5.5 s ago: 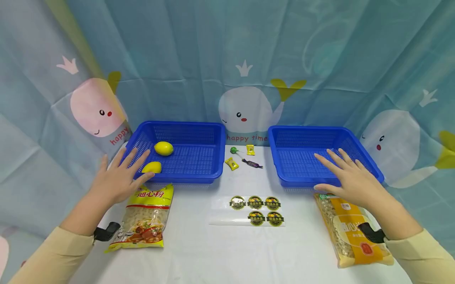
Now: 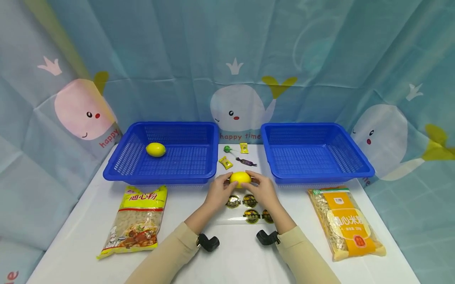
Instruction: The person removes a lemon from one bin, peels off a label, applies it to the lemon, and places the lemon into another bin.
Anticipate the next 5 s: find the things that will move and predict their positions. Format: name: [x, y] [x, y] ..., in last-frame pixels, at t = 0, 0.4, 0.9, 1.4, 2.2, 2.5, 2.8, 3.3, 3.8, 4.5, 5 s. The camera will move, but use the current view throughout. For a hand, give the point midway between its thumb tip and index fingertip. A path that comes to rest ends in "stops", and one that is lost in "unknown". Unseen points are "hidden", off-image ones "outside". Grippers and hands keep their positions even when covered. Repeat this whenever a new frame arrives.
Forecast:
left hand: [231, 178] [231, 176] [230, 175] [231, 178] [225, 187] [224, 199] [226, 202] [229, 203] [230, 202] [223, 198] [223, 199]
right hand: [240, 178] [239, 177] [240, 175] [238, 176] [248, 185] [244, 201] [243, 205] [242, 207] [242, 204] [240, 202] [239, 199]

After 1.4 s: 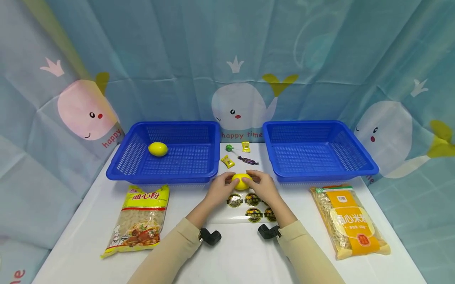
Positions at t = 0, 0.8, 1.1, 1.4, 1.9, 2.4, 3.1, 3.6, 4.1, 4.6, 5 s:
round black and gold label: [235, 200] [235, 200] [235, 200] [234, 208] [234, 205] [234, 204] [230, 198] [228, 197] stops
left hand: [233, 177] [227, 186] [226, 198] [228, 201] [231, 202] [232, 201] [224, 197] [224, 198] [224, 198] [225, 198] [226, 194]
right hand: [240, 175] [250, 184] [246, 200] [245, 204] [244, 206] [244, 203] [242, 201] [241, 198] [236, 179] [233, 179] [240, 179]

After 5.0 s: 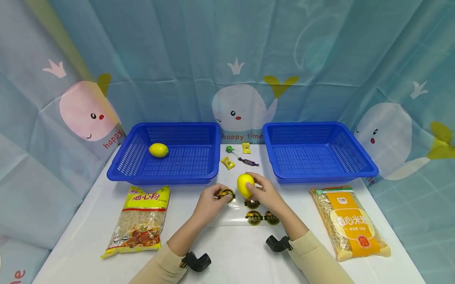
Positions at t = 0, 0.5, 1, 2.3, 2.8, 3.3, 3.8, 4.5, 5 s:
round black and gold label: [226, 196] [231, 195] [232, 194] [242, 192] stops
left hand: [227, 195] [232, 193] [234, 191] [232, 192] [239, 190] stops
right hand: [240, 180] [240, 186] [238, 187] [243, 186] [242, 187] [239, 186] [238, 186] [232, 188] [231, 186]

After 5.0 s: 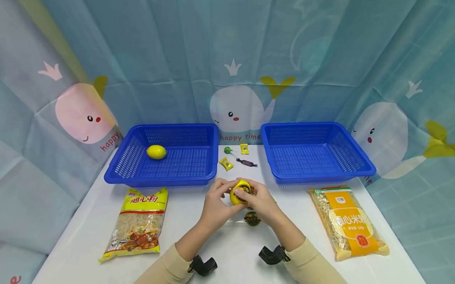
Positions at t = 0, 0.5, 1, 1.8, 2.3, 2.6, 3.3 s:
left hand: [240, 194] [231, 183] [226, 181] [239, 188] [235, 188] [234, 188] [238, 189]
right hand: [230, 187] [233, 185] [236, 182] [241, 179] [271, 170] [299, 163] [354, 157]

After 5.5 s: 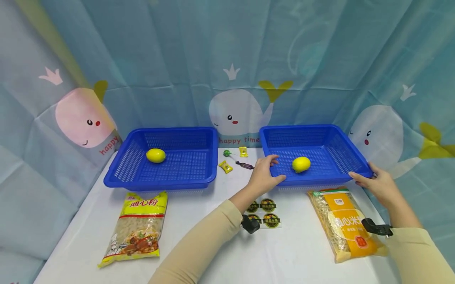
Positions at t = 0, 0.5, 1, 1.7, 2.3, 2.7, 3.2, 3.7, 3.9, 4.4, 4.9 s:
yellow lemon: [156, 155] [156, 155] [156, 155] [156, 155] [156, 155] [156, 155] [156, 155] [156, 155] [159, 154] [159, 157] [164, 151]
left hand: [279, 166] [277, 167] [253, 159] [216, 146] [181, 128] [172, 126] [163, 133] [153, 148] [153, 152] [153, 156] [160, 149]

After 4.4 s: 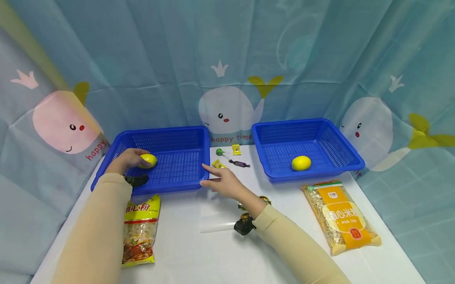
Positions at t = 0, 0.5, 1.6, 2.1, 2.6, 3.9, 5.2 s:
yellow lemon: [147, 161] [152, 155] [180, 164] [201, 177] [220, 180] [235, 184] [235, 184]
left hand: [142, 159] [149, 152] [178, 158] [200, 173] [212, 179] [226, 184] [224, 186]
right hand: [196, 174] [195, 174] [200, 172] [204, 177] [221, 180] [234, 185] [239, 184]

